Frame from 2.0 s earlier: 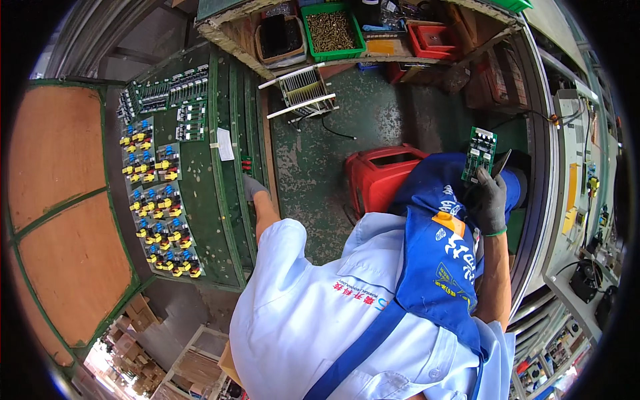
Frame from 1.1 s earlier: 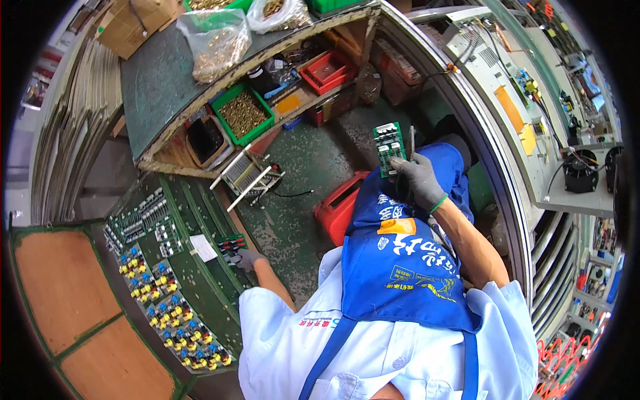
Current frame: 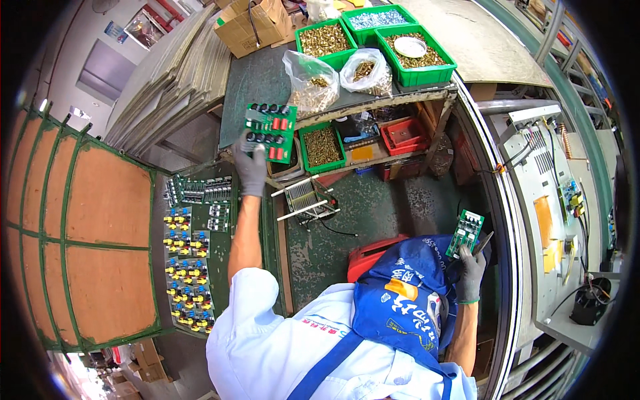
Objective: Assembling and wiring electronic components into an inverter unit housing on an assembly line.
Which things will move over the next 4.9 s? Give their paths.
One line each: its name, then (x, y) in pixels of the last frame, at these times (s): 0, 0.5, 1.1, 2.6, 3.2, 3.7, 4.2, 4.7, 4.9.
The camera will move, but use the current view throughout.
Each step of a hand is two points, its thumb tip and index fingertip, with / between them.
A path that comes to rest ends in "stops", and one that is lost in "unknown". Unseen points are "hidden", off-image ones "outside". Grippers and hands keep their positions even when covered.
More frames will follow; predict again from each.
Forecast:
small green circuit board with white connectors: (465, 234) (471, 231) (522, 269) (556, 260) (555, 258) (555, 235) stops
green-handled needle-nose pliers: (480, 248) (484, 246) (518, 292) (544, 306) (545, 301) (550, 290) (553, 282) stops
green circuit board with red capacitors and heatsink: (272, 118) (259, 106) (431, 150) hidden hidden hidden hidden hidden hidden
green circuit board with red capacitors and heatsink: (268, 146) (246, 125) (420, 169) hidden hidden hidden hidden hidden hidden
left hand: (258, 146)/(249, 131) (226, 117)/(215, 112) (513, 278)/(546, 239) (540, 260)/(570, 253) (541, 260)/(568, 247) (545, 248)/(561, 218) (548, 246)/(559, 217) stops
right hand: (464, 248)/(462, 241) (466, 245)/(463, 236) (512, 286)/(506, 275) (540, 307)/(542, 302) (553, 300)/(549, 289) (548, 299)/(544, 280) (550, 293)/(545, 278) (558, 291)/(552, 282) (551, 287)/(546, 285)

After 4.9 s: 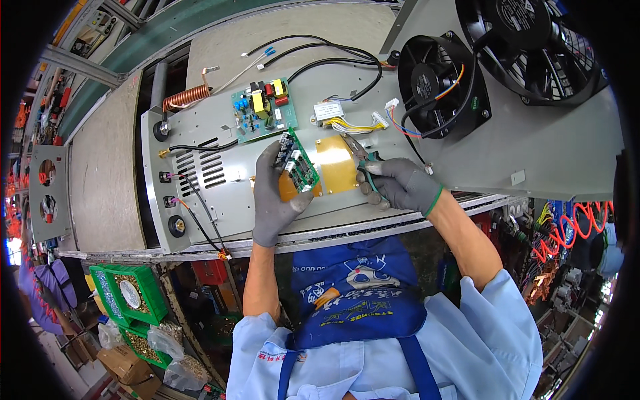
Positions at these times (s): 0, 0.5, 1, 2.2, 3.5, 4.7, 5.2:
small green circuit board with white connectors: (297, 162) (315, 163) (340, 165) (338, 163) (337, 160) stops
green-handled needle-nose pliers: (364, 160) (360, 161) (374, 151) (367, 176) (373, 112) (394, 177) (410, 177)
left hand: (311, 189)/(277, 143) (322, 192)/(294, 140) (336, 194)/(329, 136) (330, 192)/(326, 135) (336, 190)/(315, 121) (335, 183)/(319, 121) (336, 184)/(320, 121)
right hand: (369, 165)/(363, 176) (362, 164)/(353, 179) (373, 158)/(360, 171) (364, 187)/(358, 198) (351, 122)/(356, 117) (375, 180)/(378, 166) (380, 180)/(384, 162)

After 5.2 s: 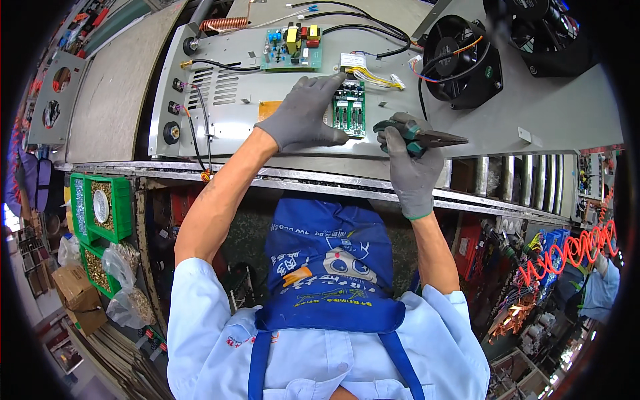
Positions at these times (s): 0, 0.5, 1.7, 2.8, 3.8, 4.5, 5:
green-handled needle-nose pliers: (418, 138) (403, 154) (227, 224) (284, 238) (289, 238) (281, 241) (278, 223)
green circuit board with red capacitors and heatsink: hidden (137, 334) (163, 328) (259, 276) (266, 276) (252, 281) (248, 261)
green circuit board with red capacitors and heatsink: hidden (148, 345) (172, 344) (257, 285) (262, 282) (241, 285) (157, 328)
left hand: (341, 136)/(342, 73) (275, 173)/(250, 152) (165, 324)/(160, 323) (261, 263)/(247, 253) (262, 262)/(251, 249) (246, 270)/(219, 270) (142, 322)/(148, 326)
right hand: (388, 132)/(395, 119) (378, 150)/(381, 140) (230, 251)/(224, 240) (282, 257)/(274, 249) (287, 254)/(279, 249) (276, 267)/(270, 250) (273, 244)/(266, 225)

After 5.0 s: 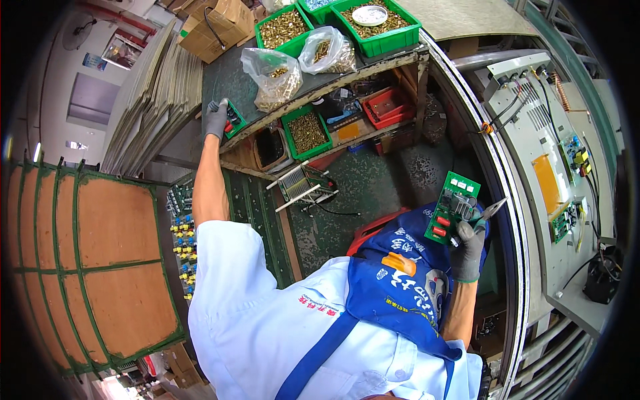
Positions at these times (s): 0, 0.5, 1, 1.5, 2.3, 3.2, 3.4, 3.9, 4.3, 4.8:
green-handled needle-nose pliers: (480, 219) (495, 223) (533, 251) (548, 285) (549, 288) (562, 255) (584, 259) (585, 238) (594, 237) (598, 237)
green circuit board with red capacitors and heatsink: (452, 208) (465, 213) (509, 260) (555, 191) (551, 191) (556, 206) (558, 207) stops
left hand: (225, 100)/(222, 109) (341, 126)/(338, 101) (501, 253)/(524, 249) (552, 174)/(559, 169) (547, 175)/(555, 168) (553, 197)/(564, 180) stops
right hand: (461, 224)/(464, 207) (473, 230)/(473, 221) (529, 253)/(511, 248) (549, 277)/(544, 270) (550, 277)/(548, 272) (563, 236)/(565, 237) (585, 238)/(584, 240) (583, 223)/(575, 228) (592, 220)/(584, 225) (597, 222)/(589, 226)

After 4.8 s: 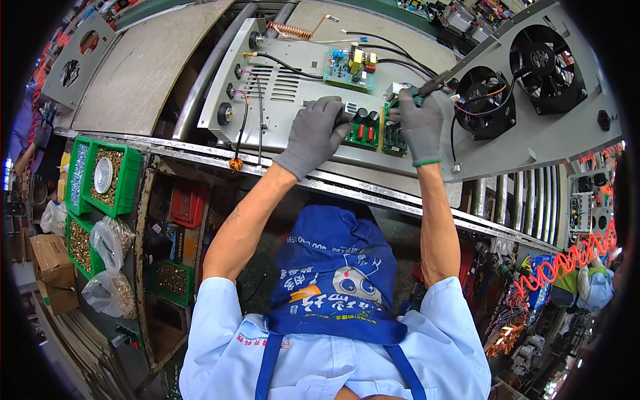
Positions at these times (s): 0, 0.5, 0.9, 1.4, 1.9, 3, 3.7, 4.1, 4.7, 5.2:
green-handled needle-nose pliers: (417, 95) (364, 144) (332, 195) (327, 196) (328, 176) (403, 127) (416, 93) (444, 169) (438, 173) (410, 113)
green circuit board with red capacitors and heatsink: (358, 128) (348, 126) (356, 129) (355, 133) (355, 133) (355, 135) (354, 136) (359, 130) (370, 137) (374, 134)
left hand: (346, 126)/(340, 104) (321, 117)/(316, 124) (327, 121)/(322, 129) (329, 120)/(322, 130) (329, 120)/(321, 132) (331, 121)/(320, 133) (328, 126)/(319, 135) (327, 115)/(322, 97) (359, 129)/(359, 122) (358, 143)/(369, 111)
right hand: (402, 90)/(400, 98) (343, 139)/(347, 129) (321, 196)/(312, 203) (318, 211)/(309, 207) (327, 178)/(310, 184) (396, 140)/(400, 144) (403, 98)/(399, 104) (430, 170)/(425, 169) (428, 174)/(418, 175) (395, 113)/(396, 117)

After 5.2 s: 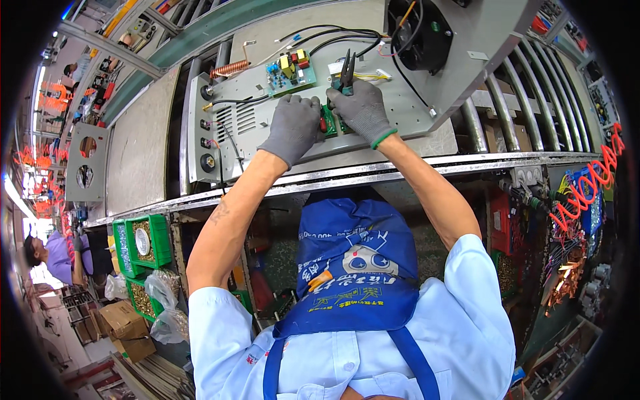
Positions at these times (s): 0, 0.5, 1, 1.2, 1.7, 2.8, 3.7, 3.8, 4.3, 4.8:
green-handled needle-nose pliers: (346, 84) (340, 82) (352, 95) (372, 115) (505, 243) hidden hidden hidden hidden hidden
green circuit board with red capacitors and heatsink: (325, 121) (327, 123) (326, 123) (336, 119) (321, 120) (305, 119) (318, 119) (319, 125) (301, 128) (301, 128)
left hand: (318, 136)/(312, 103) (317, 131)/(313, 112) (318, 131)/(314, 114) (322, 131)/(317, 112) (313, 132)/(313, 97) (298, 134)/(297, 94) (309, 133)/(308, 105) (318, 130)/(317, 97) (270, 166)/(253, 146) (285, 175)/(275, 160)
right hand: (329, 93)/(337, 94) (327, 91)/(334, 94) (333, 106)/(340, 111) (346, 125)/(353, 129) (495, 239)/(500, 235) (561, 264)/(562, 262) (582, 267)/(583, 257) (560, 260)/(558, 245) (375, 316)/(353, 309) outside

